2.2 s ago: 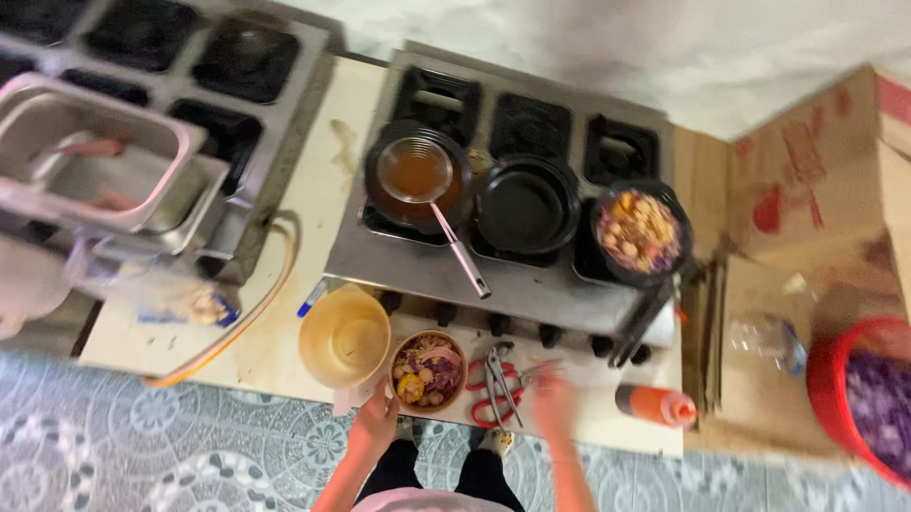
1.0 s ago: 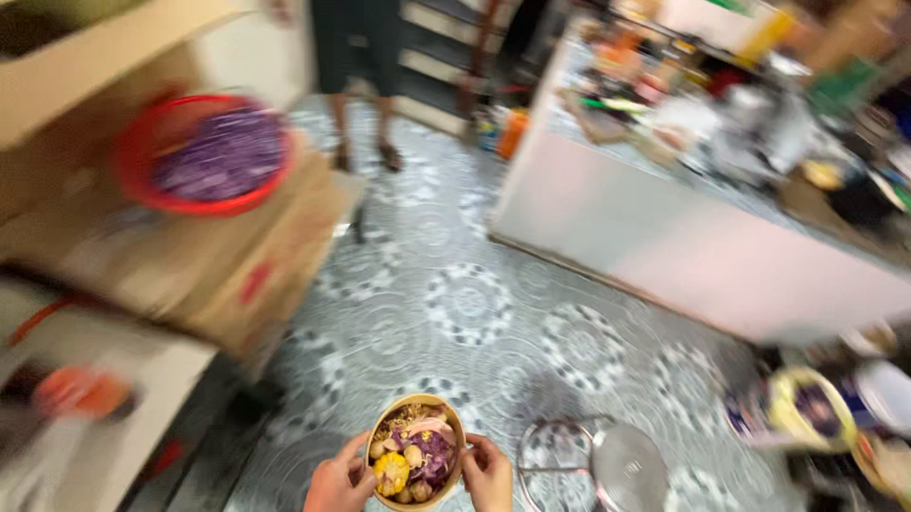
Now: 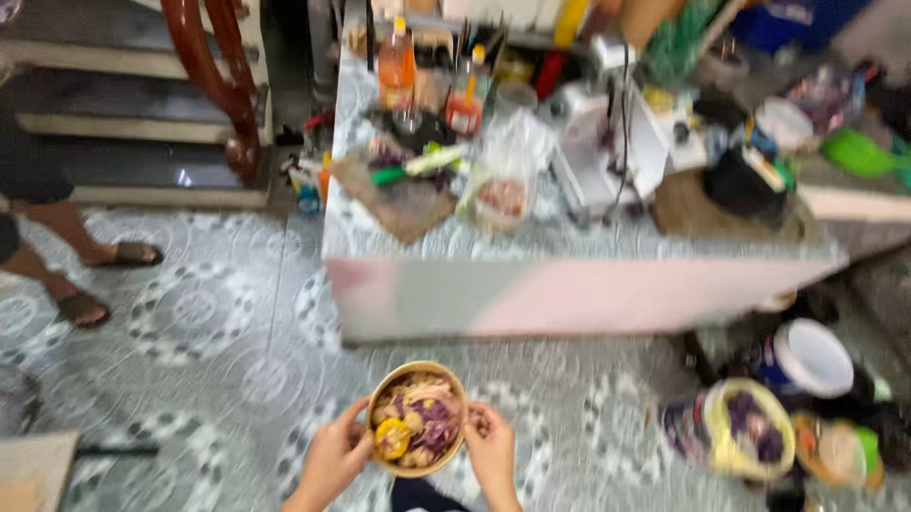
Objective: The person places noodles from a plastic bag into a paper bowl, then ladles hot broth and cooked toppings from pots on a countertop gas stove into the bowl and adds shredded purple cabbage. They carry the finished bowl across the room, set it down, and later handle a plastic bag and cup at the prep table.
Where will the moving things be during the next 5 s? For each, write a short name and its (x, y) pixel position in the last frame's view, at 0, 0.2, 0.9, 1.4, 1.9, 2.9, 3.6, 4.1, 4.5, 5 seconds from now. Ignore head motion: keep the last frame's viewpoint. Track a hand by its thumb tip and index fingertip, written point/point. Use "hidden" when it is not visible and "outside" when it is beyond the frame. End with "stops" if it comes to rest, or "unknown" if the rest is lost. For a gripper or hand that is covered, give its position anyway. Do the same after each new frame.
paper bowl of noodles and toppings: (417, 418) (422, 311) (401, 194) (402, 182) hidden hidden hidden hidden hidden hidden
left hand: (371, 432)/(374, 397) (380, 334)/(377, 304) (385, 193)/(379, 184) (379, 176)/(379, 168) (452, 88)/(455, 79) outside outside outside outside outside
right hand: (460, 411)/(459, 397) (464, 309)/(461, 299) (420, 195)/(421, 189) (434, 194)/(427, 192) (501, 62)/(500, 70) outside outside outside outside outside

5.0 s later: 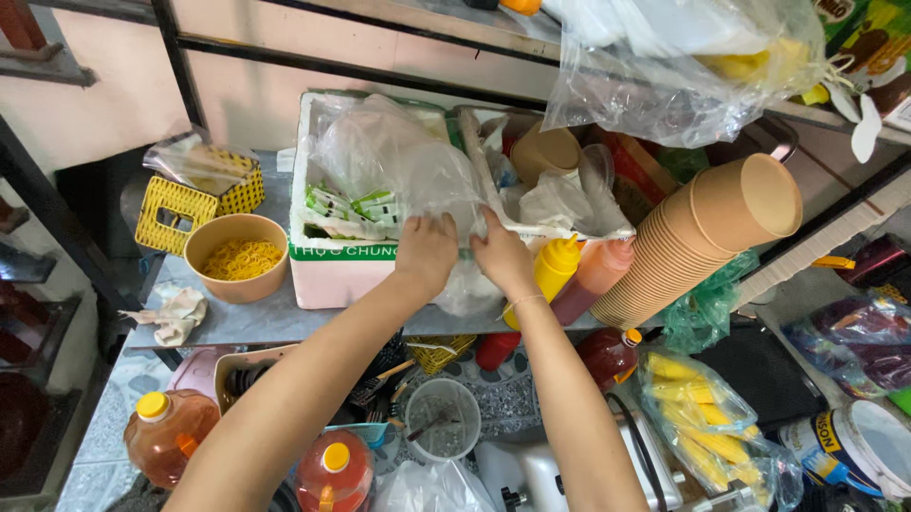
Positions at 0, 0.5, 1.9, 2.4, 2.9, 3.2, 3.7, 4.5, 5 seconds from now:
clear round plastic lid: (440, 188) (536, 225) outside outside outside outside outside outside outside
clear plastic takeaway bag: (431, 489) (431, 489) (431, 489) (431, 489) (431, 489) (431, 489) (450, 499) (441, 485) outside
large clear plastic bag of lids: (401, 168) (416, 166) (320, 267) stops
left hand: (445, 261)/(446, 226) (486, 265)/(484, 247) outside outside outside outside outside outside outside
right hand: (472, 236)/(480, 204) (510, 226)/(515, 205) outside outside outside outside outside (466, 482)/(454, 483) outside

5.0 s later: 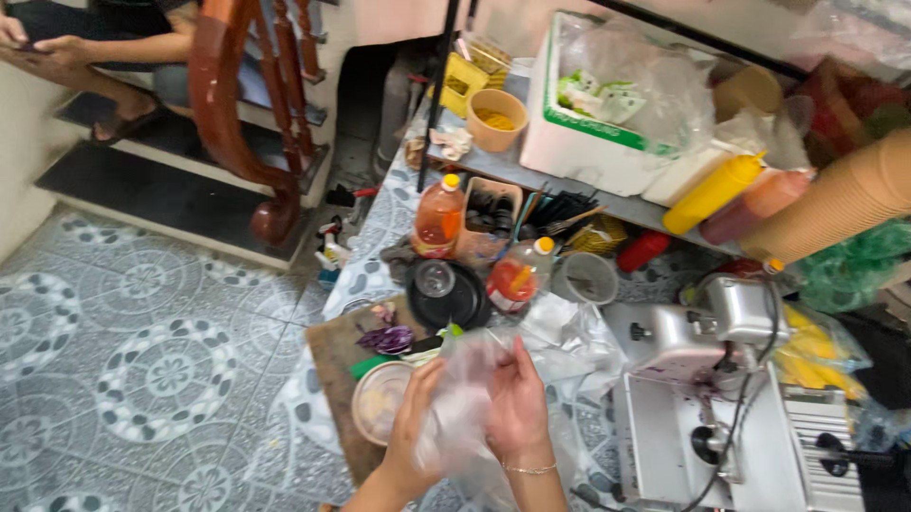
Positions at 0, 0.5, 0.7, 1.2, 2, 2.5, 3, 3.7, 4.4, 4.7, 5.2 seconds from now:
paper bowl of noodles and toppings: (389, 402) (389, 402) (389, 402) (389, 402) (389, 402) (389, 402) (389, 404) (393, 492) (313, 396) (314, 396) (335, 418)
clear round plastic lid: (389, 401) (389, 401) (389, 401) (389, 401) (389, 401) (389, 401) (390, 403) (403, 495) (314, 394) (314, 394) (335, 415)
clear plastic takeaway bag: (463, 402) (324, 414) (326, 426) (338, 415) (383, 443) (287, 471) (317, 444) (366, 432) (326, 418) (328, 411) (361, 427)
left hand: (470, 431)/(446, 364) (296, 373)/(322, 366) (304, 370)/(332, 374) (194, 408)/(182, 386) (317, 475)/(301, 407) (296, 420)/(283, 433) (320, 414)/(317, 420) (358, 406)/(354, 404) (289, 402)/(291, 411) (280, 415)/(280, 397) (312, 406)/(314, 386)
right hand: (521, 342)/(500, 345) (422, 413)/(406, 408) (394, 431)/(381, 405) (386, 424)/(390, 426) (446, 446)/(449, 442) (431, 437)/(440, 432) (412, 427)/(419, 421) outside/(445, 482) (367, 388)/(393, 374) (400, 362)/(393, 371) (448, 417)/(450, 414)

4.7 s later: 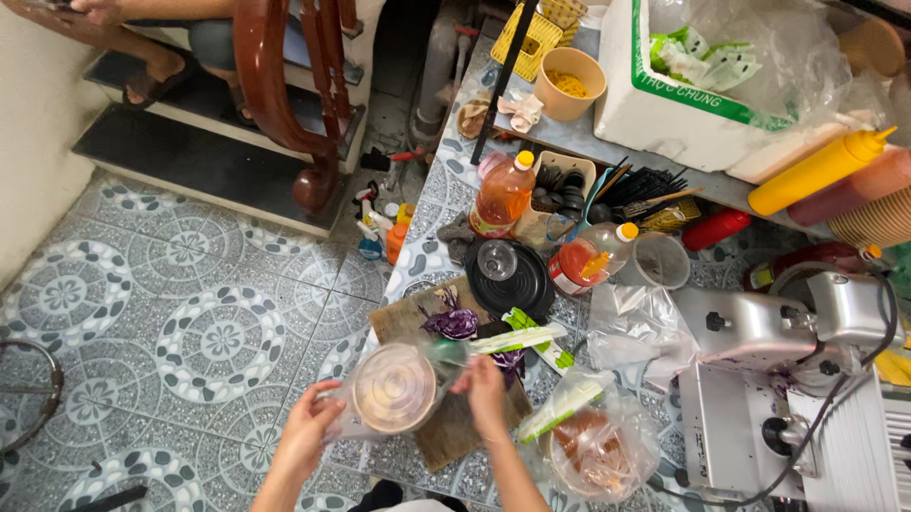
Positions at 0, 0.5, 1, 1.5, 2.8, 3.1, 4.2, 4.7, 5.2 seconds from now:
paper bowl of noodles and toppings: (393, 388) (422, 415) (448, 431) (448, 431) (448, 431) (448, 431) (463, 408) (477, 407) (483, 407)
clear round plastic lid: (393, 385) (422, 412) (448, 429) (448, 429) (448, 429) (448, 429) (462, 406) (477, 406) (482, 405)
clear plastic takeaway bag: (396, 394) (434, 414) (456, 428) (454, 421) (455, 425) (458, 401) (463, 394) (463, 399) (475, 396)
chopsticks in white and green wrapper: (517, 338) (517, 338) (517, 338) (524, 332) (445, 372) (440, 347) (510, 339) (524, 353) (516, 353)
left hand: (351, 398)/(348, 379) (385, 393)/(384, 371) (419, 431)/(393, 391) (424, 443)/(419, 438) (445, 408)/(441, 408) (412, 391)/(403, 397) (426, 384)/(416, 377) (393, 385)/(392, 385) (511, 397)/(504, 384)
right hand: (466, 346)/(458, 354) (520, 405)/(521, 401) (544, 361)/(543, 354) (497, 334)/(496, 326) (435, 383)/(447, 376) (434, 420)/(436, 410) (483, 383)/(491, 381) (485, 399)/(498, 383) (533, 343)/(528, 323)

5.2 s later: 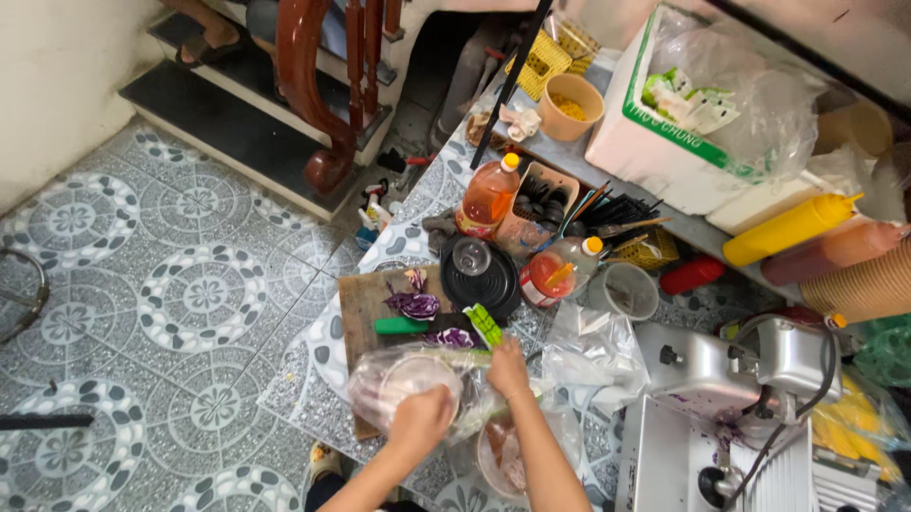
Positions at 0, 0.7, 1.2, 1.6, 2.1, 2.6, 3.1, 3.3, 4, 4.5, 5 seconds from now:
clear plastic takeaway bag: (420, 388) (412, 385) (434, 383) (444, 383) (408, 389) hidden hidden hidden hidden hidden hidden
chopsticks in white and green wrapper: (470, 357) (472, 386) (474, 409) (479, 406) hidden hidden hidden hidden hidden hidden hidden
left hand: (454, 397)/(451, 383) (414, 370)/(416, 362) (376, 356)/(382, 358) (407, 358)/(411, 348) (296, 425)/(300, 408) outside outside outside unknown
right hand: (491, 354)/(491, 334) (408, 369)/(403, 344) (490, 350)/(496, 324) (488, 351)/(500, 315) (369, 420)/(364, 403) outside outside unknown

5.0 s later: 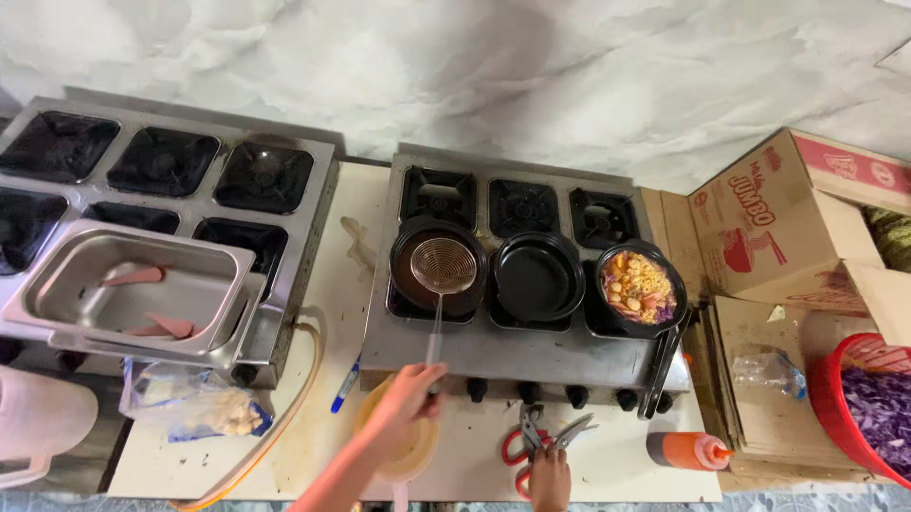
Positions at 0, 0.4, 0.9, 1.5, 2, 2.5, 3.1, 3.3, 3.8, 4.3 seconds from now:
wire skimmer with metal handle: (440, 299) (345, 286) (381, 293) (397, 294) (375, 263) (160, 310) (176, 286) stops
scrap of purple cabbage: (545, 442) (539, 431) (542, 419) (554, 413) (537, 404) (495, 382) (533, 388) (583, 376) (569, 357) (409, 360)
left hand: (445, 362)/(443, 376) (341, 407)/(333, 423) (361, 413)/(356, 432) (375, 405)/(356, 412) (353, 384)/(341, 389) (230, 401)/(240, 411) (288, 378)/(313, 369) (337, 398)/(356, 392) (356, 403)/(370, 397) (331, 440)/(335, 442)
right hand: (528, 448)/(536, 437) (532, 415)/(536, 413) (551, 404)/(548, 405) (567, 402)/(564, 402) (541, 387)/(540, 387) (502, 364)/(502, 362) (559, 371)/(552, 369) (600, 356)/(592, 353) (578, 337)/(575, 334) (421, 345)/(418, 340)

